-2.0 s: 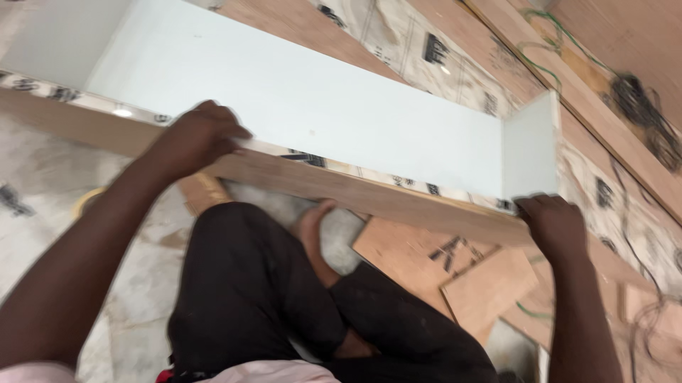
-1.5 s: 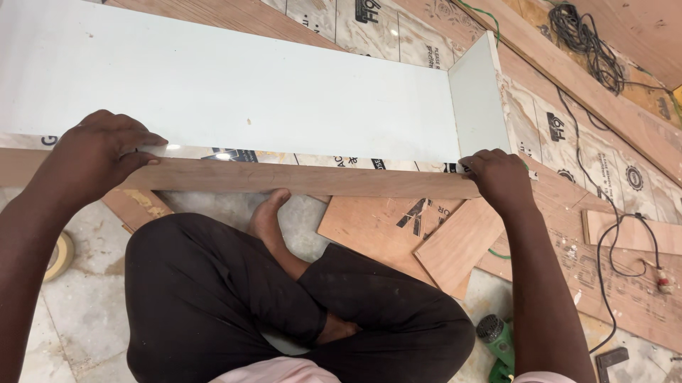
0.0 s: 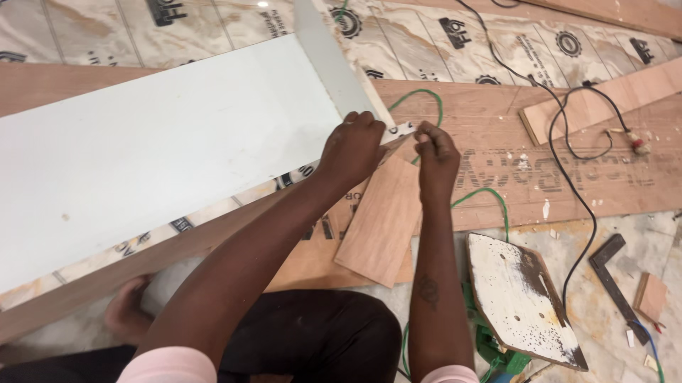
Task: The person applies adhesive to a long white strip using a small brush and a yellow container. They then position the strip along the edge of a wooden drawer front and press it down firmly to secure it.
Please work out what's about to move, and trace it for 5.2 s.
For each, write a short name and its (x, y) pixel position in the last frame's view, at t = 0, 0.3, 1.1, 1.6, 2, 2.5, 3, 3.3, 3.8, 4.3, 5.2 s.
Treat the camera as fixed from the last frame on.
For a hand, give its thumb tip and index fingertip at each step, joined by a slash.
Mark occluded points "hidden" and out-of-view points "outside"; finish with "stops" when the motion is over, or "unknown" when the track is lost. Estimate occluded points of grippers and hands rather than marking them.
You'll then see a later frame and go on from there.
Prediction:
long white printed edge strip: (144, 238) (175, 227) stops
left hand: (380, 151)/(378, 135) (386, 149)/(381, 136) (387, 146)/(384, 133) (389, 147)/(385, 136) (401, 143)/(391, 120) (402, 142)/(399, 127) (400, 143)/(396, 127) stops
right hand: (422, 137)/(421, 127) (416, 136)/(414, 124) (415, 129)/(412, 124) (418, 132)/(412, 125) (416, 132)/(414, 125) (415, 138)/(408, 129) (414, 142)/(407, 129) (416, 140)/(407, 120) (416, 135)/(403, 126) (417, 142)/(407, 132) (418, 135)/(408, 122)

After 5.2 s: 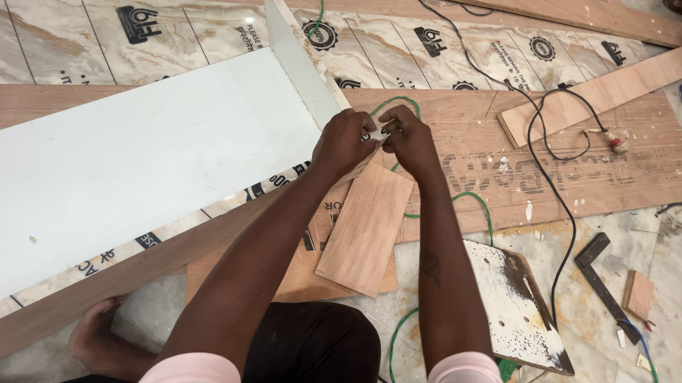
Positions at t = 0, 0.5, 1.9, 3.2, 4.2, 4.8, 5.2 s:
long white printed edge strip: (148, 240) (145, 241) (67, 281) outside outside outside outside
left hand: (375, 144)/(369, 130) (375, 145)/(373, 129) (323, 171)/(312, 157) (308, 178)/(300, 167) (261, 203)/(252, 191) stops
right hand: (395, 136)/(385, 124) (392, 144)/(386, 136) (376, 124)/(381, 132) (346, 170)/(333, 154) (350, 175)/(336, 149) (302, 203)/(281, 179) (349, 175)/(329, 152)

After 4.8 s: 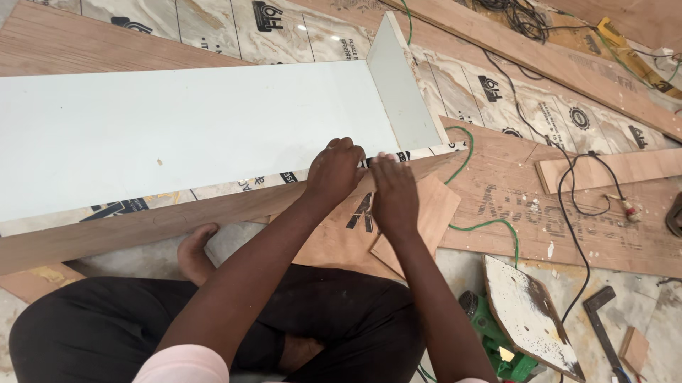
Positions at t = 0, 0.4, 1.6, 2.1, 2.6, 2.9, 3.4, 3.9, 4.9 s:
long white printed edge strip: (119, 207) (121, 213) (139, 200) (148, 192) (161, 190) (157, 192) (157, 188) (146, 195) (136, 195)
left hand: (362, 172)/(358, 161) (363, 173)/(357, 162) (299, 183)/(294, 171) (287, 186)/(284, 166) (253, 187)/(244, 172) (252, 183)/(245, 171) (248, 188)/(244, 170) (208, 199)/(200, 184) (215, 196)/(206, 181)
right hand: (392, 184)/(383, 159) (435, 172)/(425, 149) (351, 185)/(339, 163) (419, 173)/(411, 149) (407, 170)/(405, 142) (282, 197)/(266, 169) (341, 183)/(332, 161) (258, 205)/(250, 182) (316, 190)/(306, 164)

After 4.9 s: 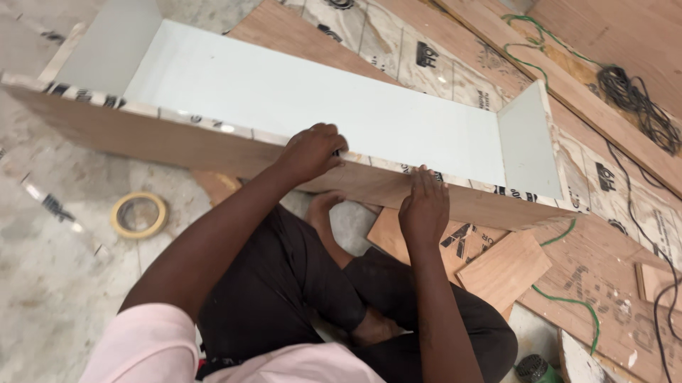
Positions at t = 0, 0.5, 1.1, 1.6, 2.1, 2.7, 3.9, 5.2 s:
long white printed edge strip: (288, 143) (328, 158) (333, 145) (331, 135) (319, 133) (323, 143) (323, 141) (243, 118)
left hand: (339, 166)/(338, 152) (311, 162)/(312, 146) (316, 158)/(315, 145) (315, 157)/(315, 143) (313, 153)/(313, 141) (316, 161)/(321, 139) (245, 133)/(244, 120) (118, 76)/(99, 63)
right hand: (415, 195)/(415, 171) (427, 199)/(427, 180) (385, 178)/(380, 161) (383, 176)/(378, 158) (348, 172)/(341, 146) (350, 175)/(347, 153) (261, 138)/(254, 120) (280, 131)/(273, 124)

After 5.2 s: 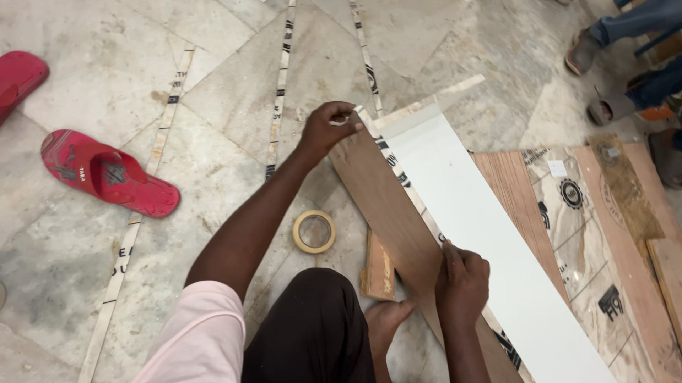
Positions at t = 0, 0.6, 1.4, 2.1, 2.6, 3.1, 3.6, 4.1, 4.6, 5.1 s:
long white printed edge strip: (435, 230) (424, 222) (434, 232) (513, 291) (513, 291) (513, 291) outside outside outside outside
left hand: (360, 127)/(353, 110) (353, 118)/(357, 99) (347, 123)/(345, 95) (494, 358)/(532, 334) outside outside outside outside outside outside
right hand: (447, 254)/(447, 245) (446, 264)/(447, 248) (449, 264)/(451, 253) outside outside outside outside outside stops

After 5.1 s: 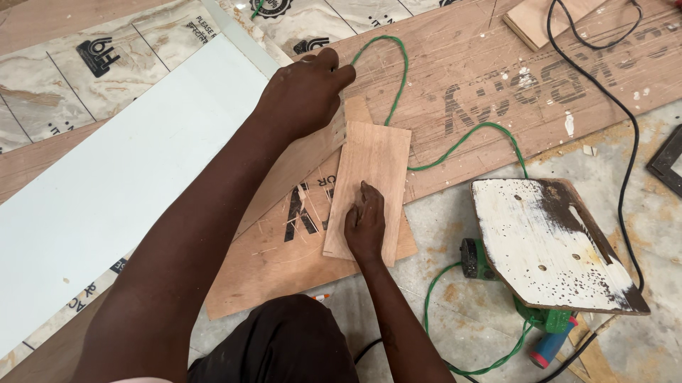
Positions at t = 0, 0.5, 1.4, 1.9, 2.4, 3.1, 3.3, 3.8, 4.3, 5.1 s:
left hand: (329, 94)/(345, 76) (330, 92)/(344, 79) (331, 99)/(334, 77) (336, 78)/(347, 44) (338, 84)/(342, 44) (334, 83)/(340, 45) (336, 84)/(339, 49) (332, 95)/(338, 61) (332, 97)/(333, 65) (331, 96)/(333, 71)
right hand: (356, 207)/(364, 184) (356, 206)/(362, 183) (356, 207)/(360, 186) (376, 184)/(385, 155) (348, 127)/(347, 85) (342, 151)/(325, 110) (343, 145)/(334, 103) (357, 189)/(370, 155) (364, 198)/(379, 167) (362, 201)/(371, 170)

